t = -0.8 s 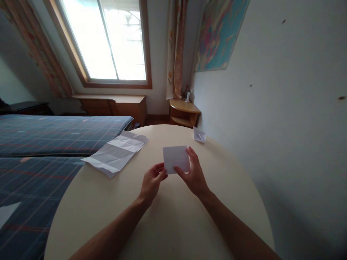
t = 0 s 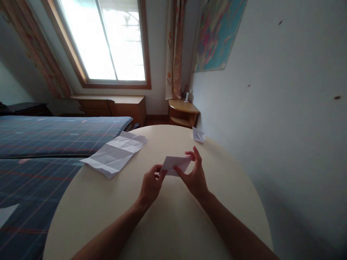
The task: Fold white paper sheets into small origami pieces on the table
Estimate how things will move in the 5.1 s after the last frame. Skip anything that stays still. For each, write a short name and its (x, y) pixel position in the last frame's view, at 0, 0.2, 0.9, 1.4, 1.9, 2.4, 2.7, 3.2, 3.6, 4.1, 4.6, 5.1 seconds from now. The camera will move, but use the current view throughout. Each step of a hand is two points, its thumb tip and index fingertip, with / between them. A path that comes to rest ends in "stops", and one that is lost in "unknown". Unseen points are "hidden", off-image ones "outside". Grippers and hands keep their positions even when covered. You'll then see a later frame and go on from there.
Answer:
white origami paper: (176, 165) (177, 168) (171, 171) (171, 172) (170, 172) (175, 177) (176, 179) (174, 180) (177, 175) (177, 174) (174, 176) (171, 178)
left hand: (166, 169)/(166, 169) (165, 170)/(167, 170) (167, 173)/(168, 174) (167, 172)/(167, 173) (168, 172)/(168, 172) (170, 173)/(168, 172) (171, 174)/(169, 172) (171, 173)/(168, 173) (169, 173)/(167, 173) (166, 170)/(166, 171) (163, 175)/(163, 173) (165, 180)/(171, 170)
right hand: (176, 167)/(195, 147) (175, 169)/(186, 150) (172, 175)/(170, 167) (173, 171)/(172, 171) (176, 168)/(174, 168) (175, 170)/(178, 166) (175, 171)/(176, 167) (174, 174)/(175, 171) (178, 169)/(180, 166) (182, 175)/(182, 171) (183, 167)/(179, 160) (167, 183)/(168, 167)

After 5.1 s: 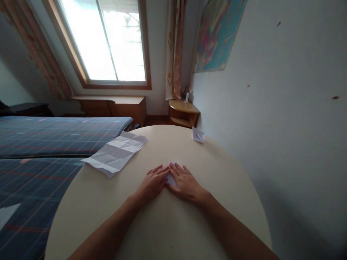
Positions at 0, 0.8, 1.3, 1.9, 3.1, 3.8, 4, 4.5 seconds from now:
left hand: (165, 179)/(172, 169) (165, 180)/(171, 170) (166, 181)/(171, 171) (173, 188)/(172, 170) (168, 184)/(173, 175) (162, 174)/(166, 169) (160, 175)/(165, 175) (159, 179)/(166, 179)
right hand: (167, 182)/(169, 166) (170, 185)/(172, 169) (171, 204)/(173, 184) (176, 188)/(183, 192) (181, 171)/(177, 161) (178, 169)/(177, 169) (180, 173)/(179, 173) (183, 180)/(179, 181)

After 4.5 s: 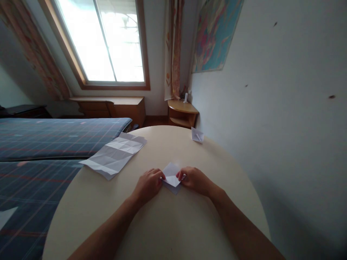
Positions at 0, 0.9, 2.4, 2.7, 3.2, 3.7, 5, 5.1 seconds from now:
white origami paper: (172, 178) (170, 170) (169, 177) (168, 177) (169, 176) (166, 172) (170, 177) (169, 177)
left hand: (158, 180)/(165, 180) (166, 180)/(170, 173) (164, 181)/(162, 169) (165, 182)/(164, 167) (164, 181)/(164, 163) (161, 170)/(155, 158) (158, 181)/(170, 178) (159, 181)/(170, 177)
right hand: (182, 181)/(178, 181) (173, 193)/(169, 178) (174, 179)/(172, 168) (173, 182)/(173, 165) (173, 181)/(174, 157) (172, 176)/(179, 155) (177, 187)/(166, 174) (175, 192)/(166, 173)

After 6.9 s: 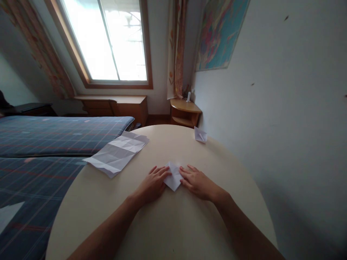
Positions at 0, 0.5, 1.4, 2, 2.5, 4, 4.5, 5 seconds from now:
white origami paper: (173, 177) (174, 177) (173, 171) (172, 171) (171, 171) (166, 172) (167, 172) (172, 169)
left hand: (162, 183)/(172, 176) (163, 183)/(175, 175) (165, 182)/(172, 175) (163, 175)/(168, 164) (163, 175)/(172, 171) (166, 175)/(163, 160) (157, 177)/(165, 161) (166, 187)/(176, 176)
right hand: (180, 180)/(176, 171) (174, 185)/(174, 168) (177, 179)/(171, 179) (179, 170)/(176, 168) (178, 174)/(171, 167) (165, 185)/(168, 165) (164, 186)/(168, 165) (169, 185)/(175, 165)

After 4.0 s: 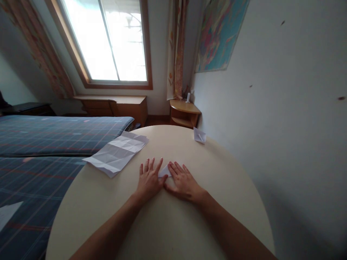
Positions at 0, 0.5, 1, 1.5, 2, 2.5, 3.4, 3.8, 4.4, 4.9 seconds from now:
white origami paper: (166, 172) (167, 172) (172, 169) (175, 169) (171, 170) (171, 170) (171, 171) (168, 171) (169, 170) (170, 168)
left hand: (165, 175)/(162, 160) (157, 177)/(165, 161) (165, 186)/(175, 176) (163, 186)/(175, 175) (158, 184)/(166, 177) (164, 178)/(168, 169) (164, 172)/(166, 170) (161, 170)/(163, 164) (163, 169)/(165, 164) (164, 169)/(165, 162)
right hand: (164, 184)/(167, 165) (163, 185)/(168, 165) (168, 185)/(175, 165) (176, 182)/(181, 165) (173, 185)/(176, 170) (177, 176)/(174, 170) (175, 172)/(173, 168) (172, 174)/(173, 167) (174, 174)/(171, 172) (174, 175)/(171, 176)

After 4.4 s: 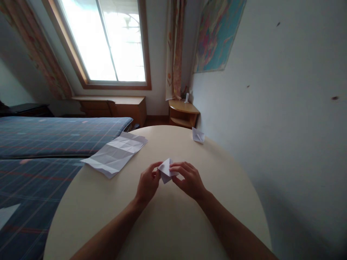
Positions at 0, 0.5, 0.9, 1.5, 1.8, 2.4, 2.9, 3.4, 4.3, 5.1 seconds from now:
white origami paper: (167, 170) (168, 168) (166, 165) (170, 164) (171, 165) (173, 167) (174, 170) (175, 171) (173, 166) (173, 166)
left hand: (161, 169)/(163, 164) (162, 169)/(163, 163) (165, 170)/(159, 160) (168, 172)/(163, 164) (170, 173)/(167, 170) (172, 176)/(170, 177) (171, 178)/(171, 179) (170, 178)/(171, 180) (170, 176)/(167, 179) (169, 175)/(167, 178)
right hand: (172, 174)/(169, 172) (172, 175)/(169, 176) (173, 176)/(167, 167) (170, 172)/(172, 163) (170, 172)/(172, 167) (171, 171)/(174, 170) (176, 164)/(175, 167) (179, 161)/(177, 165) (174, 168)/(172, 165) (179, 162)/(175, 165)

